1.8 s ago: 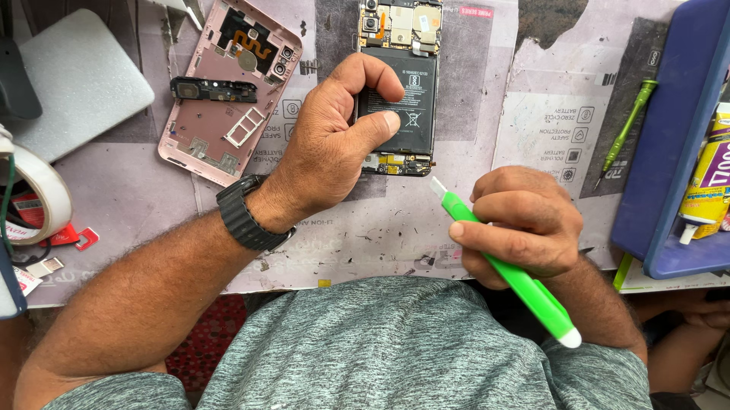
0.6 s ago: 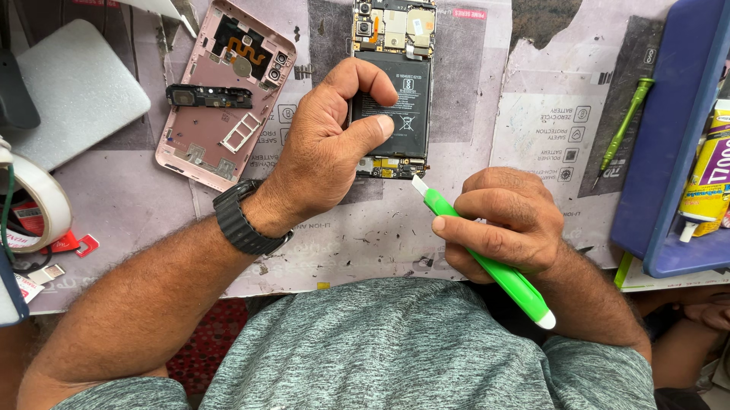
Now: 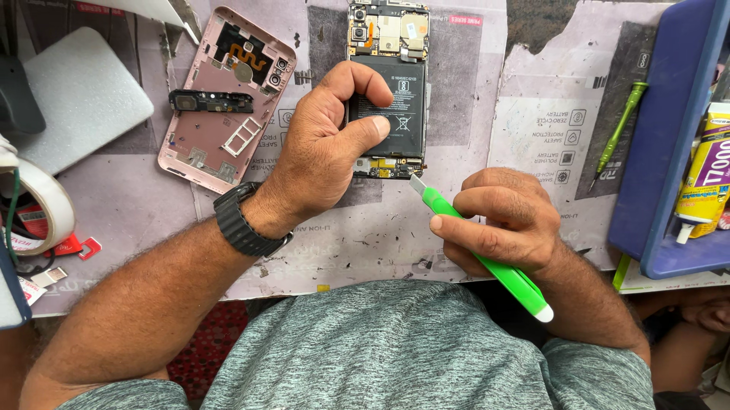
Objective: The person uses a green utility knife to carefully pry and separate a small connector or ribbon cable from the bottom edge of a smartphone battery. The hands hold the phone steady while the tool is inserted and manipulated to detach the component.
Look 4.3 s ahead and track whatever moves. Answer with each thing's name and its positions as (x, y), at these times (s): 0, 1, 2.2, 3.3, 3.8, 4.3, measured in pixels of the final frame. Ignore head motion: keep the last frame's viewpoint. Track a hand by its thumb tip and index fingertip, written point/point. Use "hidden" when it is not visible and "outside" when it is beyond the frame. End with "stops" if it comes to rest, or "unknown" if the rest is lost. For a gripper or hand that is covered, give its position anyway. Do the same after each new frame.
green utility knife: (482, 249) (484, 250) (463, 247) (465, 248) (520, 216) (494, 192)
right hand: (431, 230)/(433, 222) (432, 233)/(437, 220) (427, 223)/(428, 217) (426, 222)/(430, 218) (479, 189)/(498, 174) (455, 171)/(473, 149)

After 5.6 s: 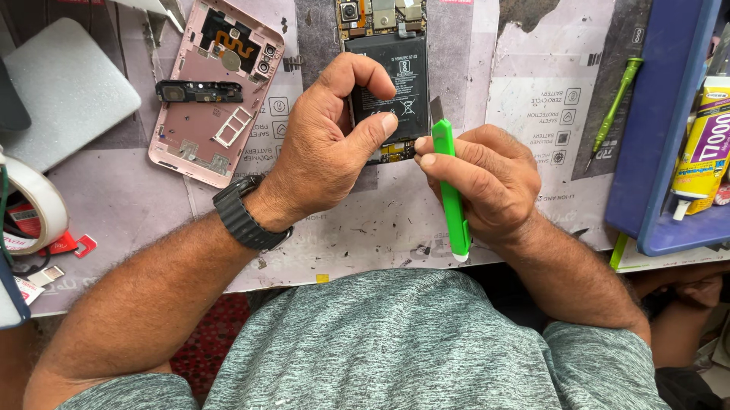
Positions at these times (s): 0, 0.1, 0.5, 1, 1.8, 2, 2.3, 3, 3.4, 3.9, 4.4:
opened smartphone with exposed battery: (387, 74) (389, 74) (383, 77) (385, 76) (380, 74) (379, 75) (376, 74) (377, 72) (377, 71) (373, 61) (371, 59)
green utility knife: (449, 180) (450, 177) (488, 157) (486, 162) (489, 236) (490, 245) (497, 241) (492, 239) (492, 234) (475, 228) (484, 223)
left hand: (393, 122)/(389, 94) (393, 126)/(389, 97) (390, 125)/(387, 93) (387, 124)/(383, 90) (379, 115)/(378, 83) (379, 115)/(377, 83) (378, 117)/(375, 82) (379, 118)/(377, 83) (381, 116)/(377, 79) (380, 106)/(374, 70) (379, 107)/(373, 69)
right hand: (416, 166)/(427, 155) (418, 165)/(431, 154) (449, 136)/(478, 130) (445, 150)/(467, 127) (449, 223)/(463, 201) (440, 220)/(450, 212) (448, 211)/(458, 210) (444, 217)/(453, 207) (442, 214)/(453, 203) (435, 197)/(445, 190) (443, 187)/(455, 182)

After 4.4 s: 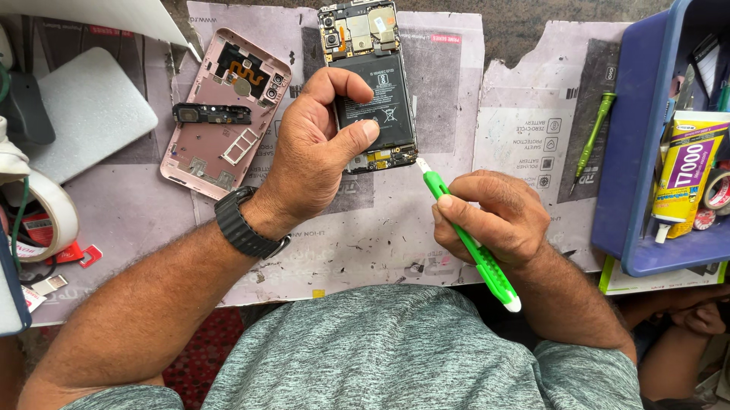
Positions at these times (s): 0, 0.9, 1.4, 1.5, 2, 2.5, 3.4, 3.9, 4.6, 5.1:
opened smartphone with exposed battery: (367, 87) (370, 95) (368, 94) (365, 94) (362, 94) (358, 94) (354, 98) stops
left hand: (373, 128)/(369, 95) (377, 137)/(372, 114) (379, 142)/(372, 125) (391, 149)/(370, 122) (397, 153)/(363, 124) (397, 151)/(357, 128) (395, 142)/(354, 129) (398, 144)/(355, 128) (394, 144)/(352, 124) (390, 144)/(350, 123)
right hand: (432, 202)/(442, 195) (436, 203)/(446, 202) (424, 205)/(431, 199) (424, 207)/(430, 201) (427, 212)/(439, 207) (429, 211)/(437, 206) (429, 204)/(438, 203) (427, 208)/(437, 206) (428, 205)/(435, 203) (426, 213)/(429, 210)

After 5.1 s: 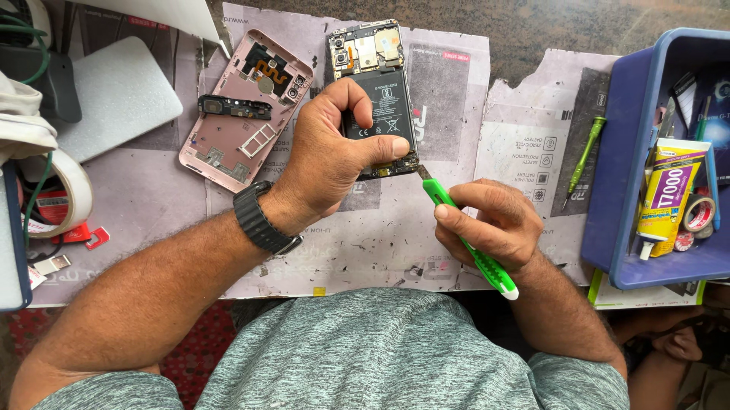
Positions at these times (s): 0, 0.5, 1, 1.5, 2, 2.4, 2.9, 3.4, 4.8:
opened smartphone with exposed battery: (372, 100) (372, 101) (373, 100) (374, 100) (378, 101) (379, 101) (377, 102) (374, 97) (391, 90)
green utility knife: (468, 233) (473, 233) (476, 233) (481, 234) (478, 244) (489, 201) (453, 199) (463, 211) (420, 213)
left hand: (404, 145)/(368, 122) (404, 146)/(367, 124) (405, 145)/(367, 124) (406, 149)/(366, 128) (408, 151)/(369, 130) (413, 151)/(375, 134) stops
right hand: (431, 213)/(438, 208) (436, 208)/(447, 201) (437, 203)/(452, 201) (446, 203)/(461, 200) (446, 210)/(458, 208) (440, 186)/(476, 179) (410, 171)/(440, 170) (450, 190)/(450, 175) (431, 198)/(443, 188)

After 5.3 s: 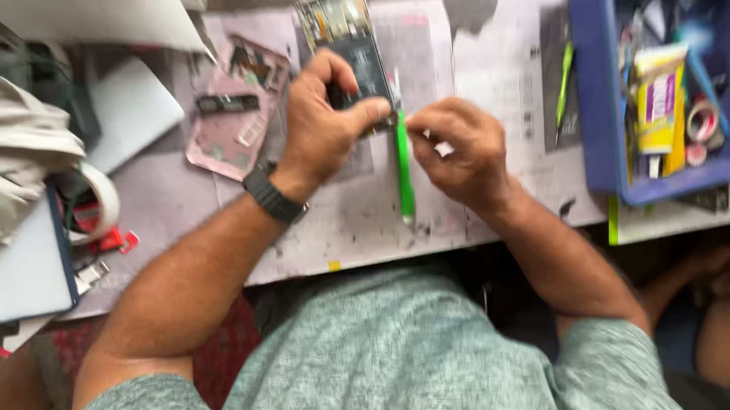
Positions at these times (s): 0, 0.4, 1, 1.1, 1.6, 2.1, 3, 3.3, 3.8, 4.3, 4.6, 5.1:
opened smartphone with exposed battery: (348, 60) (354, 56) (346, 45) (343, 45) (344, 43) (345, 44) (344, 44) (344, 43) (342, 41) stops
green utility knife: (404, 159) (404, 159) (407, 149) (420, 147) (463, 179) (427, 167) (423, 162) (424, 160) (430, 169) (406, 146) stops
left hand: (387, 101)/(348, 90) (395, 102)/(357, 83) (387, 88)/(351, 74) (385, 87)/(349, 72) (385, 87)/(352, 72) (385, 87)/(350, 72) (384, 91)/(350, 72) (383, 97)/(350, 70) (386, 99)/(344, 70) (387, 100)/(347, 70) stops
right hand: (409, 121)/(411, 114) (405, 114)/(403, 108) (403, 144)/(411, 125) (416, 139)/(407, 114) (422, 161)/(426, 142) (407, 160)/(398, 152) (403, 154)/(391, 146) (403, 153)/(393, 145) (407, 164)/(400, 155) (407, 117)/(412, 102) (393, 104)/(395, 89) (392, 102)/(395, 89)

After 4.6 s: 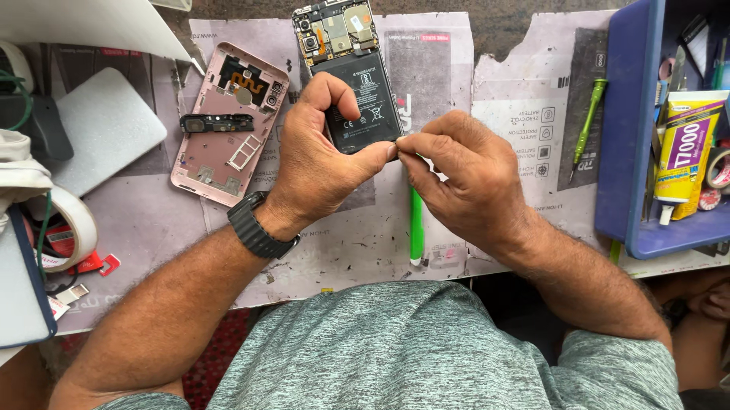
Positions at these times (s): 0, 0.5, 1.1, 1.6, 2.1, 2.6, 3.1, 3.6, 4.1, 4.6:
green utility knife: (416, 204) (416, 204) (416, 204) (416, 204) (416, 204) (416, 204) (416, 204) (458, 227) (442, 239) (428, 230)
left hand: (394, 146)/(353, 116) (392, 142)/(355, 117) (388, 135)/(353, 113) stops
right hand: (401, 154)/(404, 141) (400, 151)/(405, 140) (409, 150)/(418, 134) (399, 153)/(399, 139) (398, 155)/(401, 147) (398, 150)/(404, 145) (417, 170)/(433, 150) (461, 205)/(448, 184) (409, 226)/(412, 208) (402, 204)/(412, 192)

